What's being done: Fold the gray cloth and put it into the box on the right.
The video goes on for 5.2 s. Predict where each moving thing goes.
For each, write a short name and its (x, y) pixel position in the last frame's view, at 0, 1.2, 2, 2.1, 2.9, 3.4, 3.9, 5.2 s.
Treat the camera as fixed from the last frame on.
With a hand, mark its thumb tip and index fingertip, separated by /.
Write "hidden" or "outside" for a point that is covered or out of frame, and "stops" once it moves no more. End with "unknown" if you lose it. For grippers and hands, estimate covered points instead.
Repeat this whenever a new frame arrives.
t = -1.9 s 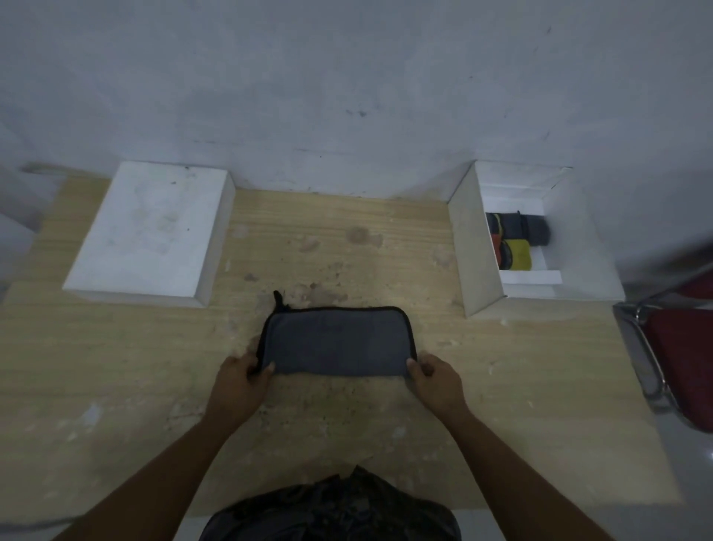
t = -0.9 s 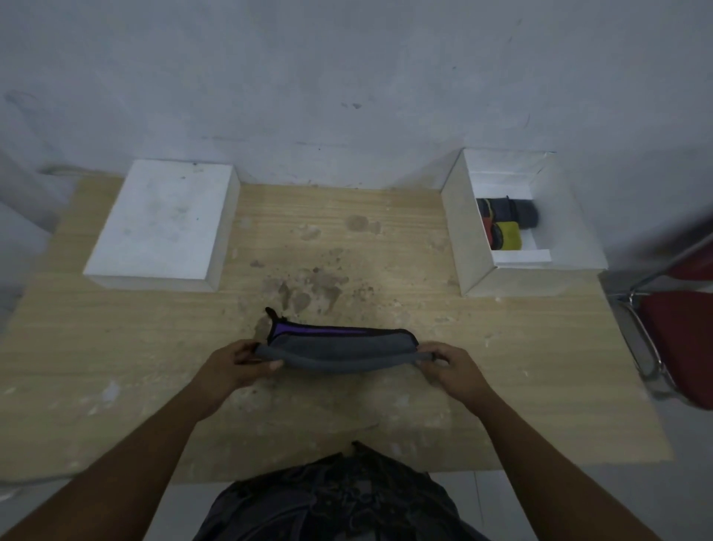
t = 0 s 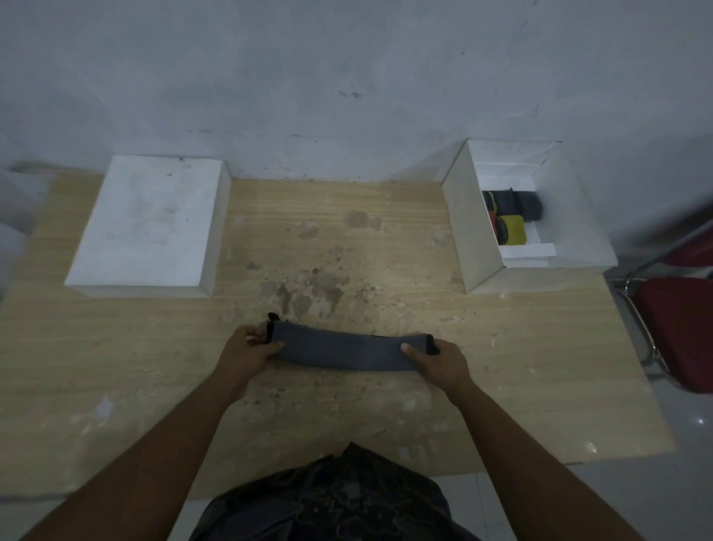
gray cloth with black trim: (349, 349) (312, 358) (303, 360) (308, 361) (400, 288) (546, 218) (546, 218) (567, 212)
left hand: (282, 342)/(269, 336) (276, 350)/(277, 351) (285, 354)/(283, 353) (294, 355)/(292, 353) (390, 296)/(387, 290) (511, 235)/(504, 226) (502, 214)/(485, 198) (506, 226)/(493, 203)
right hand: (403, 344)/(411, 355) (351, 353)/(380, 336) (321, 357)/(349, 349) (319, 355)/(343, 352) (412, 299)/(420, 295) (551, 227)/(560, 220) (548, 226)/(545, 223) (565, 212)/(564, 216)

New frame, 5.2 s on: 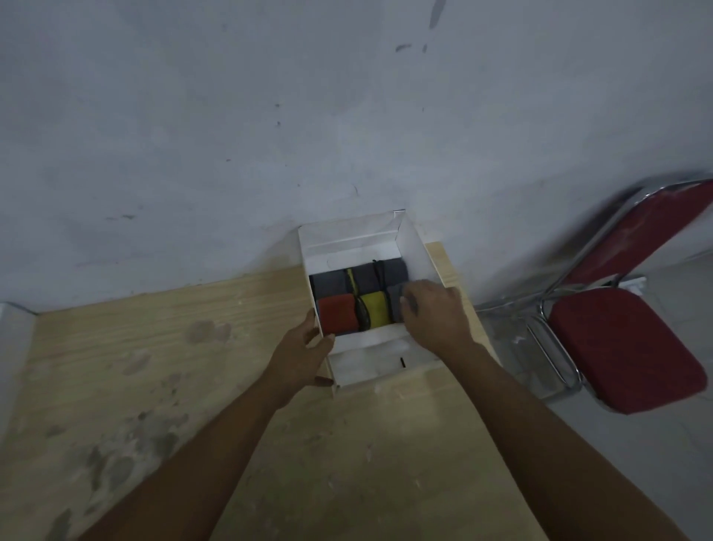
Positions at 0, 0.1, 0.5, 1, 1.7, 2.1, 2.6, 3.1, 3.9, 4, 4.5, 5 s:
gray cloth with black trim: (397, 301) (397, 301) (366, 345) (222, 417) (179, 429) (179, 429) (179, 429) (179, 429) hidden hidden hidden hidden
white cardboard box: (371, 299) (372, 300) (331, 340) (180, 409) (141, 431) (141, 431) (141, 431) (141, 431) (141, 431) (141, 431) (141, 431) (149, 536)
white box lid: (11, 357) (11, 357) (11, 357) (11, 357) (11, 357) (11, 357) (32, 384) (6, 347) (197, 342) (199, 346) (207, 364) (210, 365)
left hand: (335, 334)/(324, 303) (331, 336)/(336, 306) (270, 380)/(276, 350) (66, 487)/(82, 443) outside outside outside outside outside outside outside outside/(13, 484)
right hand: (405, 298)/(408, 300) (429, 301)/(437, 284) (411, 337)/(409, 360) (267, 411)/(263, 440) (89, 468)/(120, 422) outside outside outside (159, 490)/(184, 433) (164, 499)/(189, 438) (174, 507)/(204, 447) (181, 478)/(206, 440)

